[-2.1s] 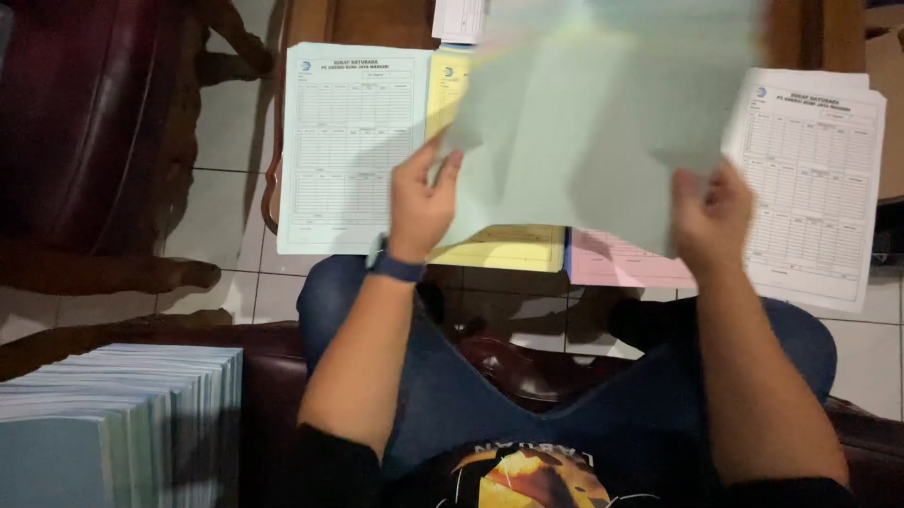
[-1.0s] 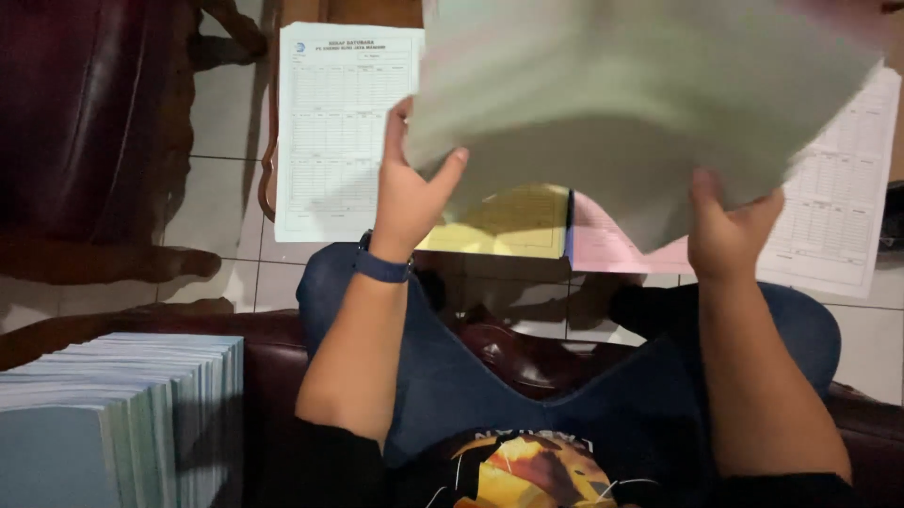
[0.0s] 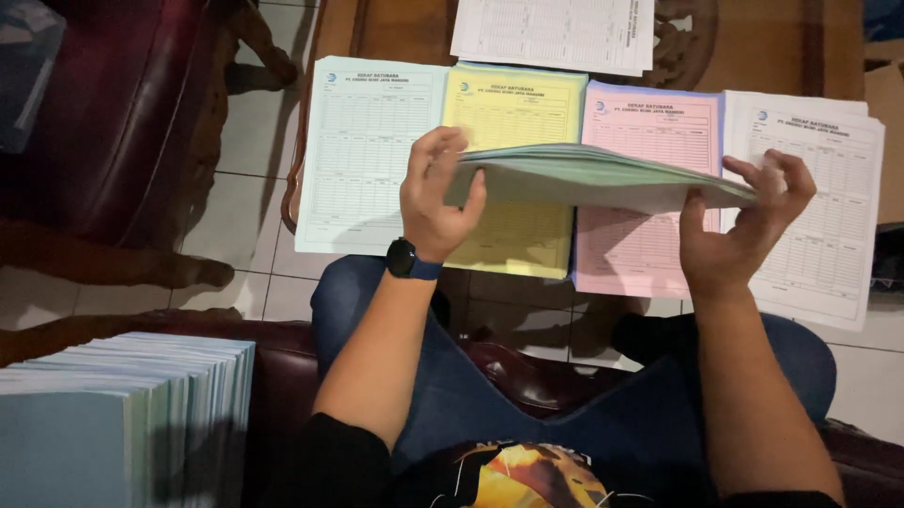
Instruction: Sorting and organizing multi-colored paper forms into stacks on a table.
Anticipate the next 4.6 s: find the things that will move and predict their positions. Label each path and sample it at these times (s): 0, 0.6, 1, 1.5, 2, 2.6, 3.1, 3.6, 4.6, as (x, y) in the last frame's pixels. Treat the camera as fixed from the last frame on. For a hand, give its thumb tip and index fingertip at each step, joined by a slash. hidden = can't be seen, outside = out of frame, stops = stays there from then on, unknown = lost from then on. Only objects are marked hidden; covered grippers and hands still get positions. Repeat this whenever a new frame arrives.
stack of multi-colored paper forms: (600, 176) (580, 119) (590, 152) (567, 136) (582, 174) (606, 127) (587, 168) (580, 178) (592, 130)
left hand: (476, 168)/(465, 142) (501, 163)/(499, 135) (482, 176)/(450, 131) (486, 167)/(500, 140) (470, 169)/(449, 133) (471, 167)/(473, 145) (454, 168)/(458, 140) (450, 156)/(413, 110) (487, 166)/(462, 145)
right hand: (710, 189)/(742, 164) (629, 183)/(633, 170) (678, 202)/(703, 173) (620, 189)/(622, 158) (671, 200)/(692, 158) (661, 195)/(665, 179) (696, 197)/(721, 158) (681, 192)/(722, 152) (644, 186)/(657, 171)

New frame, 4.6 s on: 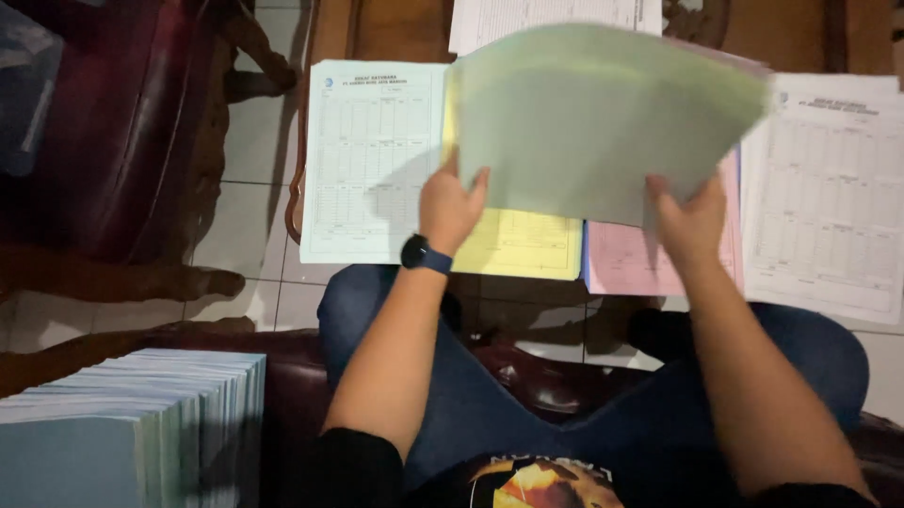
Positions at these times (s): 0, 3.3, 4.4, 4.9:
stack of multi-colored paper forms: (600, 127) (612, 159) (675, 109) (630, 123)
left hand: (491, 170)/(465, 149) (486, 176)/(494, 161) (533, 189)/(535, 161) (533, 171)/(488, 135)
right hand: (658, 183)/(670, 167) (581, 135)/outside (700, 161)/(717, 151) (652, 157)/(675, 133)

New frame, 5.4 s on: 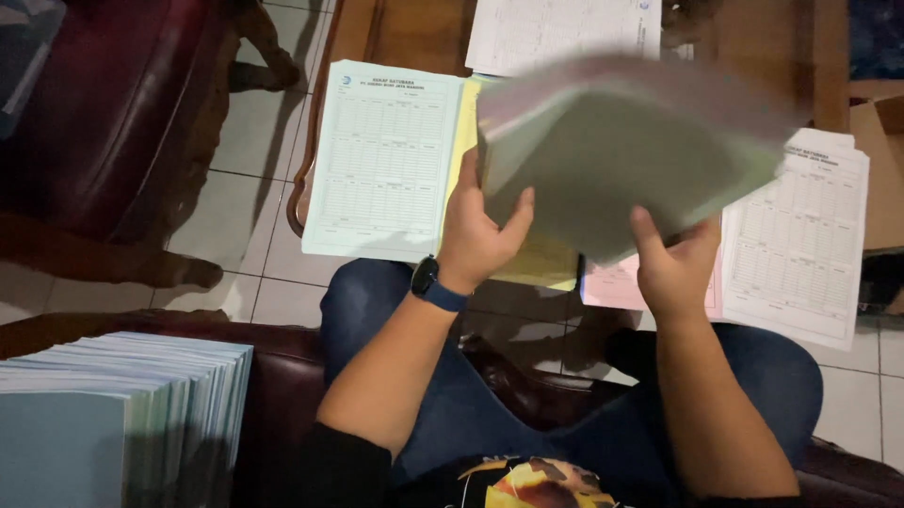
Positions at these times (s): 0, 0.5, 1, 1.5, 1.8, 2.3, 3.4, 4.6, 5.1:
stack of multi-colored paper forms: (629, 148) (665, 131) (622, 138) (615, 166) (621, 119) (622, 166) (632, 102) (621, 124) (621, 131)
left hand: (529, 195)/(507, 147) (539, 209)/(566, 162) (545, 180)/(493, 156) (529, 186)/(509, 148) (525, 196)/(498, 161) (527, 180)/(495, 120) (525, 180)/(519, 156) (523, 180)/(501, 135) (508, 189)/(517, 157)
right hand: (639, 211)/(671, 178) (616, 209)/(623, 211) (624, 193)/(644, 178) (643, 205)/(686, 172) (607, 196)/(626, 183) (657, 197)/(680, 172) (604, 189)/(623, 174) (638, 205)/(671, 161) (598, 200)/(606, 187)

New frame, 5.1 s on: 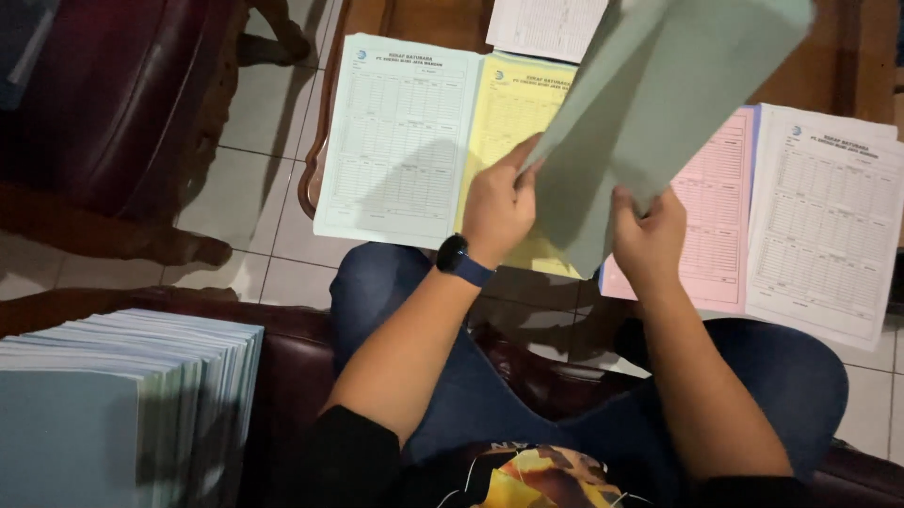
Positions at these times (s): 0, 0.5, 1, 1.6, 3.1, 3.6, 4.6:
stack of multi-colored paper forms: (657, 113) (633, 139) (532, 224) (566, 210) (561, 196) (617, 135) (614, 169)
blue cover sheet: hidden hidden (528, 217) (567, 203) (560, 185) (618, 131) (613, 173)
left hand: (532, 172)/(544, 138) (541, 162)/(526, 131) (533, 224)/(532, 190) (497, 226)/(516, 210) (490, 196)/(479, 168) (476, 166)/(439, 116) (496, 145)/(483, 131)
right hand: (625, 187)/(634, 174) (650, 187)/(664, 171) (591, 266)/(580, 248) (614, 260)/(600, 239) (655, 247)/(644, 235) (681, 228)/(705, 199) (689, 199)/(701, 183)

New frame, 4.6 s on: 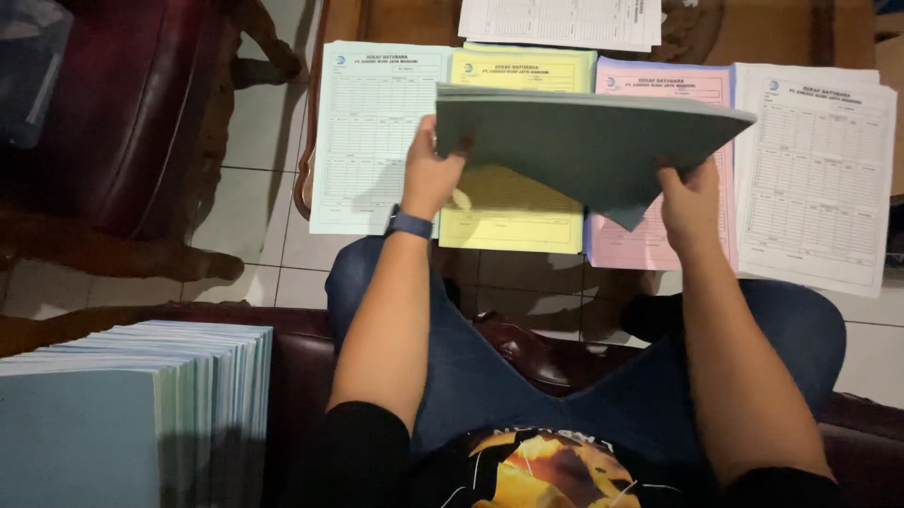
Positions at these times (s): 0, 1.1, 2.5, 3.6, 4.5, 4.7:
stack of multi-colored paper forms: (586, 144) (603, 109) (586, 135) (520, 244) (307, 247) (270, 253)
blue cover sheet: (586, 148) (600, 111) (583, 141) (511, 256) (299, 248) (263, 256)
left hand: (470, 134)/(458, 123) (475, 134)/(474, 118) (461, 134)/(424, 108) (425, 292)/(402, 243) (200, 358)/(105, 337) (156, 373)/(67, 353)
right hand: (664, 165)/(675, 148) (655, 173)/(661, 154) (675, 173)/(691, 133) unknown

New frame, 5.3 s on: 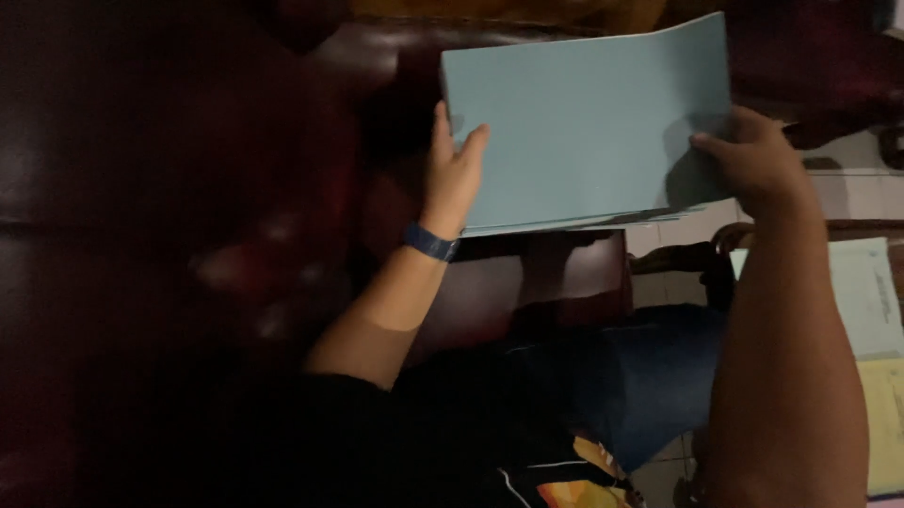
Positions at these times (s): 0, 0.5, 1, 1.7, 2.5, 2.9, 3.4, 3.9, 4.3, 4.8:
stack of multi-colored paper forms: (586, 130) (553, 125) (553, 117) (363, 122) (363, 122) (363, 122) (363, 122) (363, 122) (363, 122) hidden
blue cover sheet: (586, 127) (550, 123) (551, 116) (528, 97) (888, 145) outside outside outside outside outside
left hand: (483, 127)/(442, 103) (452, 136)/(412, 116) (464, 132)/(411, 116) (452, 334)/(466, 337) (817, 374)/(801, 353) (854, 486)/(788, 462) (747, 379)/(714, 348) (698, 389)/(679, 374) (759, 417)/(747, 410) outside
right hand: (698, 134)/(702, 122) (643, 126)/(687, 105) (647, 119)/(693, 89) (687, 107)/(683, 95) outside outside unknown

